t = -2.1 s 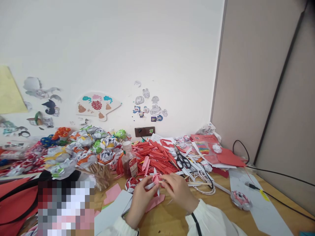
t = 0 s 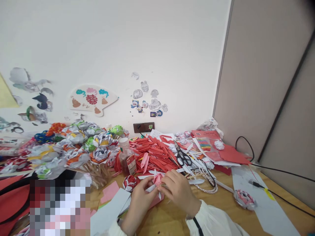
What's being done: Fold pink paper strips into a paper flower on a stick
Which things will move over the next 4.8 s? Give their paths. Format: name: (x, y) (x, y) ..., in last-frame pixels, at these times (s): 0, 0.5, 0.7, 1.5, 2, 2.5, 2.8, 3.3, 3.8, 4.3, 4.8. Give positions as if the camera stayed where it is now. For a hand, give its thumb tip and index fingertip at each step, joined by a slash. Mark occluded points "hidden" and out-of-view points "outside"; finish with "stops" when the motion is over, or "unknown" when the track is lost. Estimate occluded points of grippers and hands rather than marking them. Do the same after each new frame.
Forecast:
thin wooden stick: (187, 176) (188, 175) (188, 176) (189, 175) (188, 176) (187, 176) (187, 176) (189, 180) (167, 180) stops

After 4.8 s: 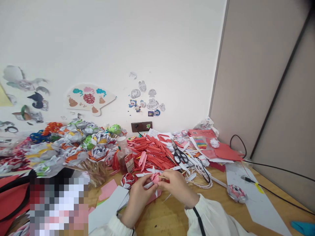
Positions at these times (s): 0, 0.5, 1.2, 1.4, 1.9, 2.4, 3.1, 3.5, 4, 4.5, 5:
thin wooden stick: (164, 178) (164, 176) (188, 176) (189, 177) (190, 180) (191, 184) (191, 186) (168, 174) stops
left hand: (157, 183)/(155, 175) (156, 182)/(154, 174) (147, 171)/(149, 167) (153, 175)/(156, 173) (156, 176)/(156, 175) (157, 176)/(155, 179) (157, 178)/(156, 178) stops
right hand: (159, 181)/(162, 185) (159, 180)/(159, 180) (158, 178)/(158, 180) (161, 174)/(158, 178) (162, 173)/(158, 174) (162, 174)/(158, 175) (162, 174)/(158, 176) (161, 173)/(159, 178) (161, 177)/(159, 176) (161, 176)/(159, 177) (162, 177)/(161, 179)

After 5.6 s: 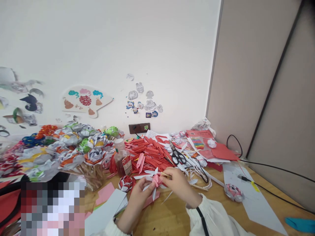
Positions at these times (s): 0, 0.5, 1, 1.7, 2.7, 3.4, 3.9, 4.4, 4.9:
thin wooden stick: (167, 176) (167, 176) (167, 177) (167, 178) (168, 178) hidden hidden (183, 174) (182, 174)
left hand: (158, 183)/(157, 182) (158, 183)/(157, 182) (159, 184)/(157, 182) (159, 183)/(157, 182) (159, 184)/(158, 181) (160, 185)/(160, 183) (149, 175)/(156, 171) (151, 176)/(153, 174) (152, 178)/(152, 176)
right hand: (161, 177)/(164, 184) (161, 182)/(162, 184) (162, 182)/(162, 184) (162, 179)/(165, 188) (161, 183)/(162, 184) (163, 182)/(163, 186) (161, 178)/(161, 180) (158, 184)/(153, 188) (157, 186)/(153, 189)

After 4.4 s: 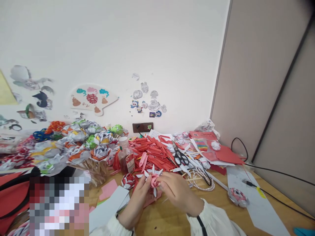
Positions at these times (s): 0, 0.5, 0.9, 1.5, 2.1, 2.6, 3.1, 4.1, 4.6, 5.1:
thin wooden stick: (186, 175) (185, 175) (184, 176) (185, 176) (189, 180) (189, 179) (189, 181) (184, 175) stops
left hand: (154, 175)/(156, 173) (154, 177)/(155, 175) (155, 177)/(155, 175) (156, 178)/(155, 176) (157, 178)/(156, 177) stops
right hand: (160, 184)/(155, 187) (160, 185)/(155, 188) (160, 183)/(158, 190) (160, 186)/(157, 189) (160, 184)/(158, 188) (159, 189)/(158, 188) (160, 184)/(160, 191) (161, 186)/(163, 192) stops

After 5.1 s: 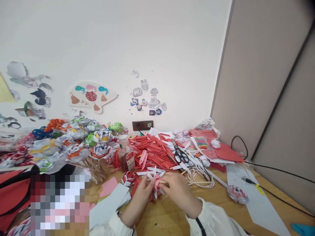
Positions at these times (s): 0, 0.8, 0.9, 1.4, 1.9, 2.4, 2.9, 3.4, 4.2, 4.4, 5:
thin wooden stick: (183, 173) (183, 173) (183, 173) (183, 173) (183, 173) (170, 178) (176, 178) (174, 182) (188, 179) (189, 178) (185, 172)
right hand: (162, 183)/(162, 189) (161, 183)/(162, 189) (161, 184)/(161, 189) (163, 183)/(162, 190) (161, 186)/(162, 190) (162, 185)/(163, 182) (165, 177)/(164, 177) (168, 178)/(164, 177) (169, 175)/(164, 179) (169, 176)/(165, 177) (168, 177)/(162, 174)

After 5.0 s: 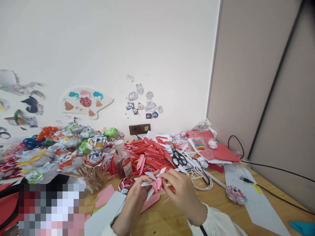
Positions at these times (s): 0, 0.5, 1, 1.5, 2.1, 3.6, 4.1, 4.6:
pink and white paper flower: (157, 184) (151, 197) (149, 199) (150, 193) (152, 191) (152, 197) (153, 199) (154, 203)
thin wooden stick: (183, 176) (180, 178) (179, 179) (178, 180) (179, 180) (177, 184) (181, 181) (178, 181)
left hand: (145, 183)/(151, 183) (155, 191)/(155, 181) (152, 188)/(150, 180) (146, 180)/(147, 180) (152, 181)/(152, 183) unknown
right hand: (166, 182)/(159, 179) (161, 193)/(152, 192) (157, 200)/(148, 194) (154, 199)/(152, 189) (159, 188)/(155, 189) (157, 195)/(155, 194) (158, 195)/(154, 198) (154, 205)/(153, 201)

